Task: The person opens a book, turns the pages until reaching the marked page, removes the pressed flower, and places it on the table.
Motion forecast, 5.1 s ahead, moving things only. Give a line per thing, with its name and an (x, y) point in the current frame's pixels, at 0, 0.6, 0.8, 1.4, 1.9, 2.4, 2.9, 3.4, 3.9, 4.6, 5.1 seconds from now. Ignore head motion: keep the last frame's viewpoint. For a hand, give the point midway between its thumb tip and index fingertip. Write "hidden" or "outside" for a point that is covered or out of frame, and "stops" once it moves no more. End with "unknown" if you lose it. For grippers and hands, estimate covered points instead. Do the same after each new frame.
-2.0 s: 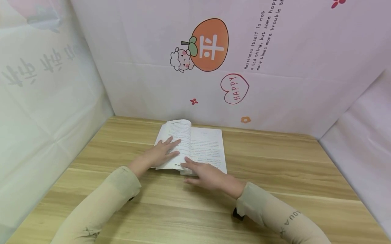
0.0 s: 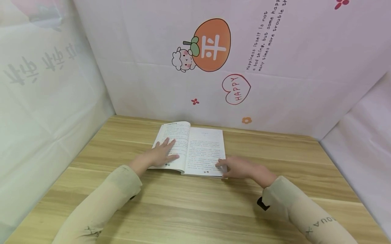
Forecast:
right hand: (223, 173) (228, 171) (228, 169) (221, 159) (212, 148) (200, 158) (194, 162) (188, 167) (184, 171) (191, 171) (209, 172)

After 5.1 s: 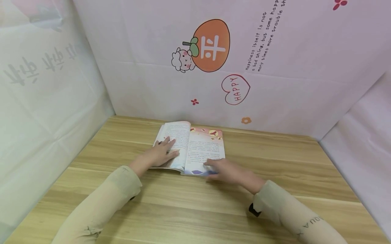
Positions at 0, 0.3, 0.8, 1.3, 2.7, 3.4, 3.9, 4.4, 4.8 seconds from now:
right hand: (208, 172) (217, 173) (219, 173) (220, 172) (221, 159) (206, 154) (198, 162) (191, 169) (187, 173)

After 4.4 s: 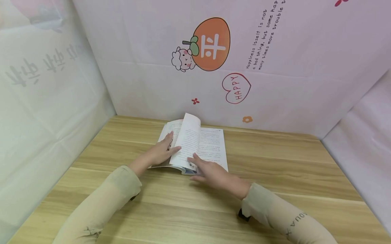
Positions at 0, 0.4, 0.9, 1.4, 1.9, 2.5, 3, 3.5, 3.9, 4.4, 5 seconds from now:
left hand: (180, 139) (184, 141) (184, 146) (181, 145) (181, 146) unknown
right hand: (192, 168) (188, 172) (190, 174) (208, 172) (221, 172) (221, 172) (225, 170) (228, 170) (229, 166) (222, 156) (208, 155)

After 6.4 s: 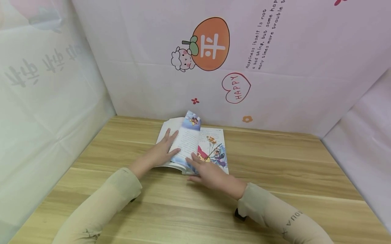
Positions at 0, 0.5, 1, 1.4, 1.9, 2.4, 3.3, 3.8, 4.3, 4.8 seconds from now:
left hand: (182, 140) (184, 143) (185, 145) (184, 145) (183, 145) (182, 146) (180, 148) (180, 148) unknown
right hand: (190, 169) (184, 171) (179, 174) (177, 175) (181, 173) (193, 162) (214, 147) (216, 149) stops

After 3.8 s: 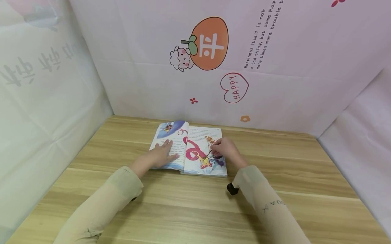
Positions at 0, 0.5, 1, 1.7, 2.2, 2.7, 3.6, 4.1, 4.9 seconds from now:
pressed orange flower sprig: (210, 140) (210, 140) (206, 141) (204, 141) (202, 142) (201, 142) (203, 139) (207, 135) (217, 133)
right hand: (214, 148) (213, 151) (214, 151) (214, 151) (213, 153) (214, 152) (215, 147) (218, 144) (228, 142)

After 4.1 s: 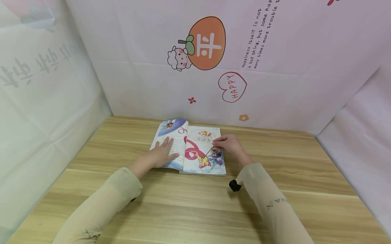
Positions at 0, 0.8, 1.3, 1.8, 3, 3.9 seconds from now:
pressed orange flower sprig: (206, 134) (216, 132) (226, 133) (239, 134) (255, 140) (258, 144)
right hand: (217, 143) (227, 142) (236, 142) (248, 143) (265, 149) (266, 153)

